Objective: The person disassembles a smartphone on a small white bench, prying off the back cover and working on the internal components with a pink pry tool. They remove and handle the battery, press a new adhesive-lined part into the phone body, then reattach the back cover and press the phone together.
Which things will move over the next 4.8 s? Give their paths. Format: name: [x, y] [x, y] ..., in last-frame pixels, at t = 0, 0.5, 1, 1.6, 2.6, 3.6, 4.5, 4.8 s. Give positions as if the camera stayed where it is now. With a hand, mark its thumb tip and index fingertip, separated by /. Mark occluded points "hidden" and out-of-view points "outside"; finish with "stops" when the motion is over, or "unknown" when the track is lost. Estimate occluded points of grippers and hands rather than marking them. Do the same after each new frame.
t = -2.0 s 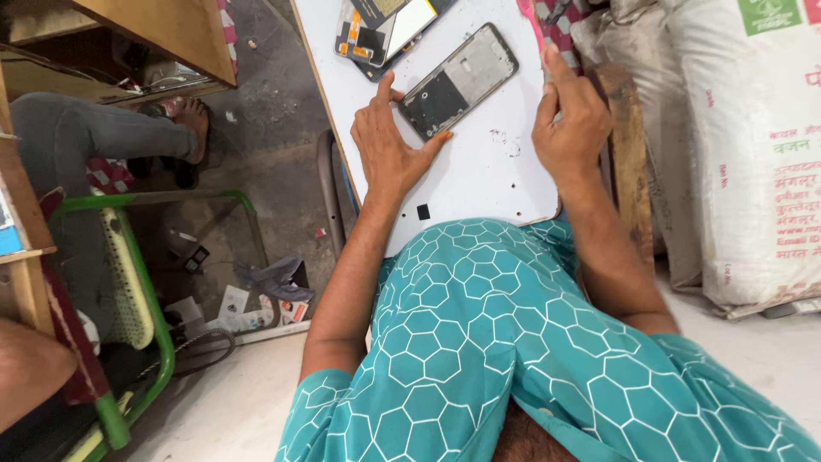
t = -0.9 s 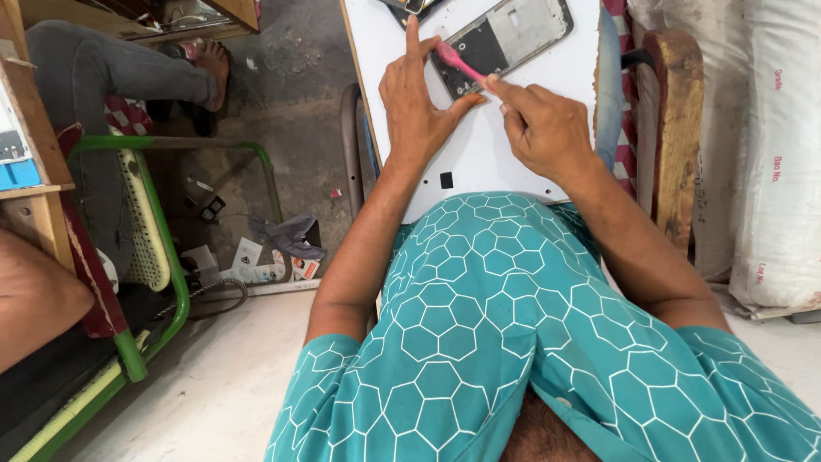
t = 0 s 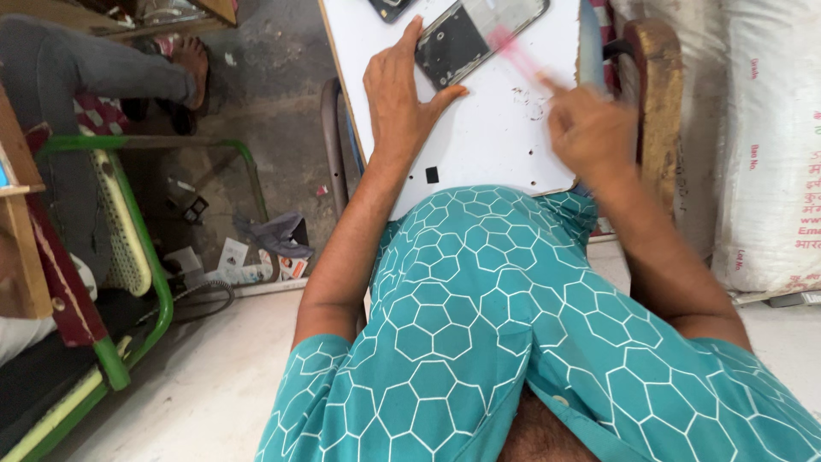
opened smartphone body: [480, 31] [472, 10] [473, 1] [477, 9] [476, 27] [458, 22] [466, 38] [472, 39]
pink toothbrush: [529, 67] [557, 10] outside [528, 51] [595, 3] [593, 9] [586, 20] [597, 17]
phone motherboard: hidden hidden hidden hidden [458, 82] [471, 60] [481, 75] [481, 75]
left hand: [466, 95]/[417, 23] [459, 81]/[415, 8] [460, 66]/[422, 2] [463, 81]/[419, 13] [441, 68]/[424, 36] [411, 40]/[413, 54] [433, 103]/[394, 23] [434, 101]/[400, 27]
right hand: [557, 108]/[548, 94] [571, 52]/[567, 20] [557, 14]/outside [541, 84]/[532, 56] [597, 48]/[598, 17] [594, 52]/[597, 19] [587, 54]/[592, 22] [592, 52]/[607, 19]

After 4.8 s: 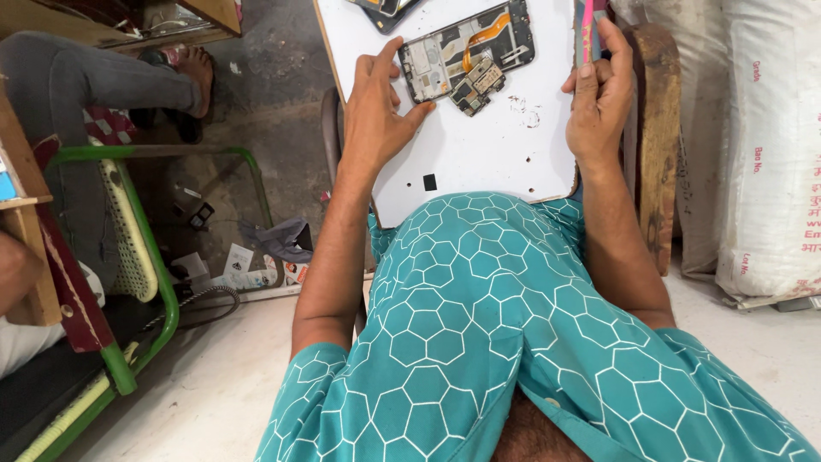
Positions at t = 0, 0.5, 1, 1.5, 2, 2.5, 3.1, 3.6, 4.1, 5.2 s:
opened smartphone body: [467, 50] [467, 52] [466, 45] [469, 45] [463, 53] [457, 61] [457, 59] [461, 75] [463, 94] [468, 92]
pink toothbrush: [588, 28] [577, 45] [499, 22] outside [566, 12] [560, 28] [534, 15] [532, 15] outside outside
phone motherboard: [477, 85] [477, 85] [476, 84] [456, 72] [420, 65] [414, 69] [414, 63] [419, 68] [422, 88] [430, 75]
left hand: [431, 110]/[397, 39] [460, 118]/[431, 58] [483, 121]/[456, 72] [460, 96]/[447, 65] [422, 86]/[396, 43] [423, 106]/[392, 41] [417, 104]/[387, 25] [419, 109]/[409, 35] [419, 126]/[412, 55] [423, 93]/[413, 47]
right hand: [584, 62]/[598, 30] [556, 72]/[556, 55] [517, 49]/[523, 46] outside [556, 39]/[554, 25] [547, 51]/[545, 41] [541, 52]/[541, 39] [544, 44]/[549, 22] outside outside

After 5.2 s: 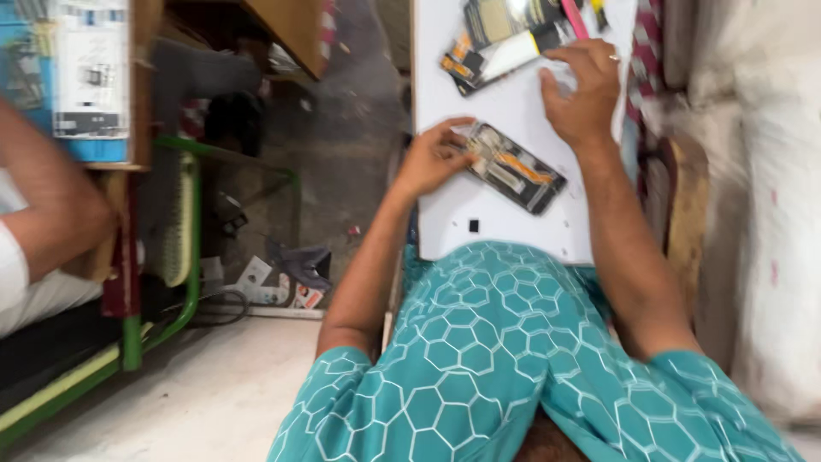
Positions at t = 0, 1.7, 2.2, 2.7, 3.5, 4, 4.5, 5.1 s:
yellow-edged phone battery: [508, 55] [508, 55] [508, 55] [510, 58] [606, 109] [598, 117] [589, 121] [555, 153]
phone motherboard: [482, 146] [503, 141] [509, 134] [507, 123] [498, 137] [498, 137] [497, 133] [503, 123]
black screen protector with gold print: [511, 15] hidden [524, 5] outside [500, 20] stops
left hand: [474, 160]/[473, 122] [493, 154]/[486, 119] [501, 149]/[490, 111] [497, 129]/[429, 69] [488, 144]/[448, 80] [487, 148]/[481, 114] [493, 163]/[483, 112] [505, 206]/[494, 113]
right hand: [545, 75]/[552, 58] [503, 71]/[541, 37] [516, 43]/outside [555, 20]/outside [621, 129]/[617, 98] [636, 131]/[594, 120] [626, 141]/[581, 117] [625, 146]/[587, 115]

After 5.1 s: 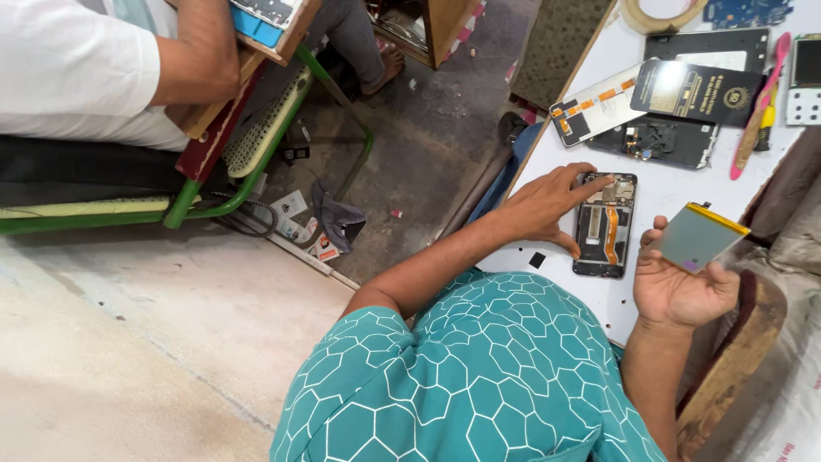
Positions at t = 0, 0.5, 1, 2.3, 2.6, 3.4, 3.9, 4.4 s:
opened smartphone body: [604, 225] [618, 217] [624, 215] [614, 201] [613, 211] [615, 221] stops
yellow-edged phone battery: [698, 239] [696, 233] [672, 222] [624, 228] [681, 227] [622, 235] stops
left hand: [571, 264]/[610, 177] [598, 259]/[612, 170] [594, 227]/[619, 180] [605, 231]/[597, 229] [593, 220]/[592, 180] [583, 229]/[595, 184] [583, 228]/[593, 185] [590, 236]/[593, 184]
right hand: [718, 267]/[695, 222] [716, 264]/[695, 215] [648, 250]/[676, 237] [633, 239]/[643, 223] [684, 246]/[695, 235] [631, 243]/[646, 226] [619, 256]/[644, 240] [608, 262]/[635, 246]

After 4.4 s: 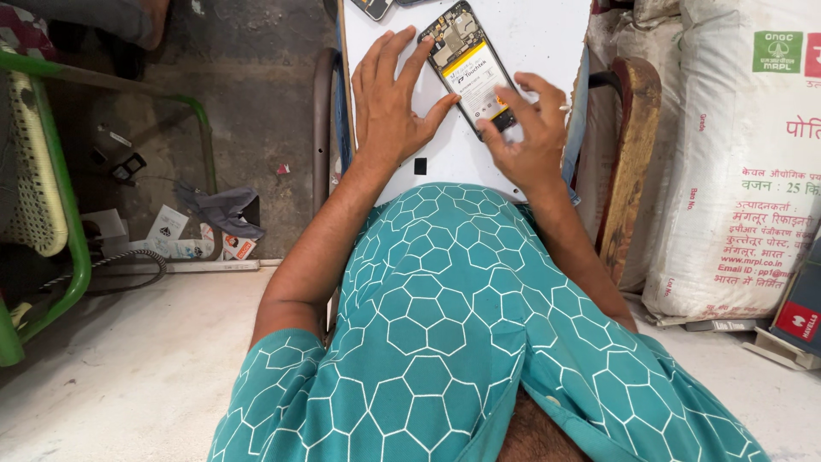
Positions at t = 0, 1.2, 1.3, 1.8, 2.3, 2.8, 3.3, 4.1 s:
left hand: [455, 100]/[428, 41] [467, 101]/[430, 31] [465, 103]/[429, 32] [465, 105]/[422, 29] [465, 103]/[422, 30] [464, 105]/[420, 31] [463, 104]/[423, 31] [466, 104]/[424, 25]
right hand: [482, 120]/[498, 90] [492, 94]/[501, 68] [494, 99]/[504, 74] [525, 87]/[525, 78] [522, 90]/[526, 84] [524, 91]/[528, 86] [516, 78]/[522, 74] [495, 36]/[501, 33]

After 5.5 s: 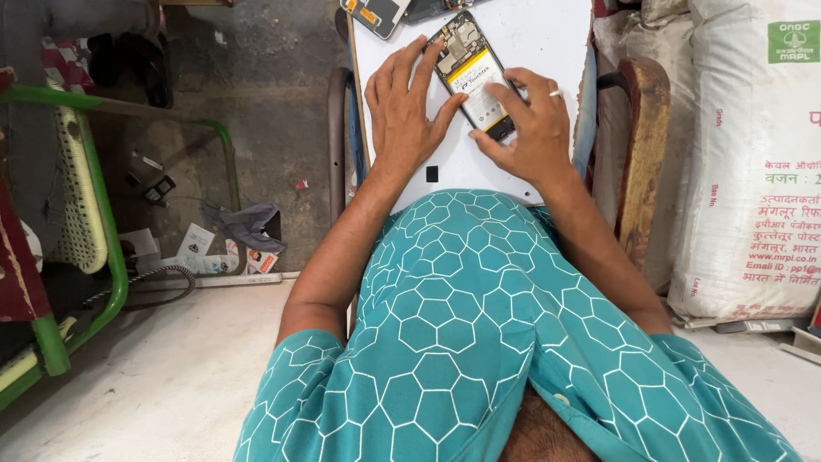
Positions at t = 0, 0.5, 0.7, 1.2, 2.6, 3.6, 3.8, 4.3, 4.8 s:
opened smartphone body: [477, 80] [478, 64] [481, 60] [481, 58] [464, 80] [465, 88] stops
yellow-edged phone battery: [484, 91] [484, 77] [486, 73] [484, 71] [462, 97] [463, 104] stops
phone motherboard: [459, 41] [462, 27] [465, 20] [472, 13] [472, 36] [468, 45] stops
left hand: [465, 102]/[436, 47] [464, 88]/[413, 17] [476, 88]/[424, 15] [472, 70]/[443, 13] [453, 94]/[441, 53] [455, 100]/[439, 51] stops
right hand: [479, 136]/[493, 90] [473, 112]/[495, 70] [474, 104]/[503, 59] [469, 110]/[502, 57] [512, 90]/[521, 72] [482, 72]/[484, 59] [484, 71]/[484, 61] [481, 74]/[485, 63] [490, 73]/[494, 70]

